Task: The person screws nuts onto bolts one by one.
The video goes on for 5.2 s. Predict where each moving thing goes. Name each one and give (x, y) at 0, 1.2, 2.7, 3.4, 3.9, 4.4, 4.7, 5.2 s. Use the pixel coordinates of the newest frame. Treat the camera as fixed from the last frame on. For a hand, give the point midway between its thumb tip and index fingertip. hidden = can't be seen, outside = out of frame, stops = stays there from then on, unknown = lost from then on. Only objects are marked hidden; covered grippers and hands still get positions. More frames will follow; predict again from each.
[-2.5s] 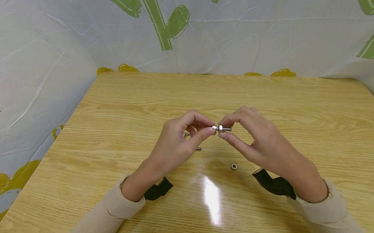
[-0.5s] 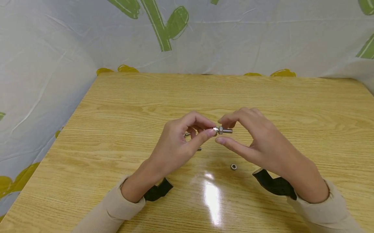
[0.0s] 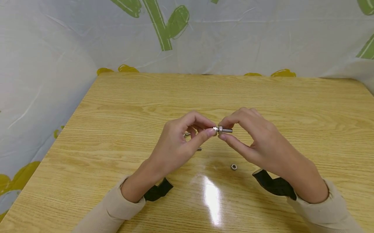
silver bolt: (223, 131) (223, 131) (222, 131) (224, 131) (223, 131) (206, 119) (191, 118) (185, 125)
silver hex nut: (220, 130) (220, 130) (220, 130) (220, 131) (219, 130) (203, 119) (189, 118) (183, 124)
left hand: (220, 130) (221, 131) (222, 132) (221, 131) (221, 130) (206, 119) (193, 119) (187, 124)
right hand: (226, 135) (226, 136) (226, 136) (226, 136) (225, 136) (230, 127) (229, 131) (229, 135)

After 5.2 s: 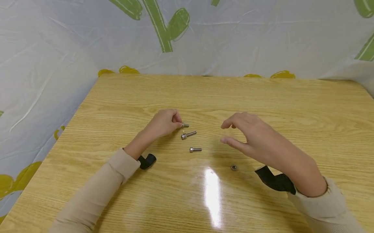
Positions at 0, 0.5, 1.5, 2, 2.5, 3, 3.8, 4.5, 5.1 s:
silver bolt: (196, 150) (196, 150) (197, 151) (199, 145) (210, 139) (213, 138) (210, 133) (209, 129) (207, 129)
silver hex nut: (234, 168) (234, 168) (234, 168) (234, 168) hidden hidden (230, 149) (228, 128) (223, 128)
left hand: (187, 125) (185, 127) (196, 146) (199, 146) (210, 142) (213, 140) (210, 136) (211, 132) (214, 131)
right hand: (228, 135) (228, 138) (231, 141) (232, 144) (234, 167) (237, 170) (234, 152) (233, 130) (232, 132)

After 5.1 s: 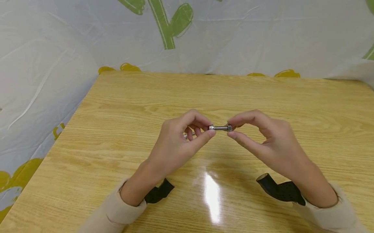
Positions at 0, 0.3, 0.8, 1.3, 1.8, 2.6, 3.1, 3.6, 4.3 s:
silver bolt: (219, 128) (219, 127) (220, 127) (220, 127) (222, 127) (226, 129) (223, 127) (227, 131) (221, 126)
silver hex nut: (230, 128) (230, 128) (231, 128) (230, 130) (232, 127) (236, 130) (233, 127) (237, 133) (231, 127)

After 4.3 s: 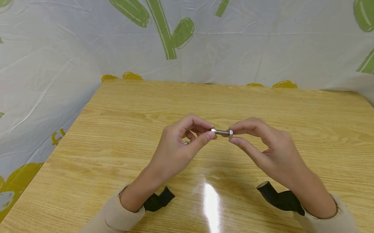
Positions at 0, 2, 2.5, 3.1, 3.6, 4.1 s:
silver bolt: (221, 132) (223, 135) (223, 135) (225, 137) (224, 135) (227, 138)
silver hex nut: (231, 133) hidden (232, 136) (233, 139) (232, 137) (235, 140)
left hand: (220, 133) (222, 135) (222, 136) (225, 137) (223, 136) (226, 139)

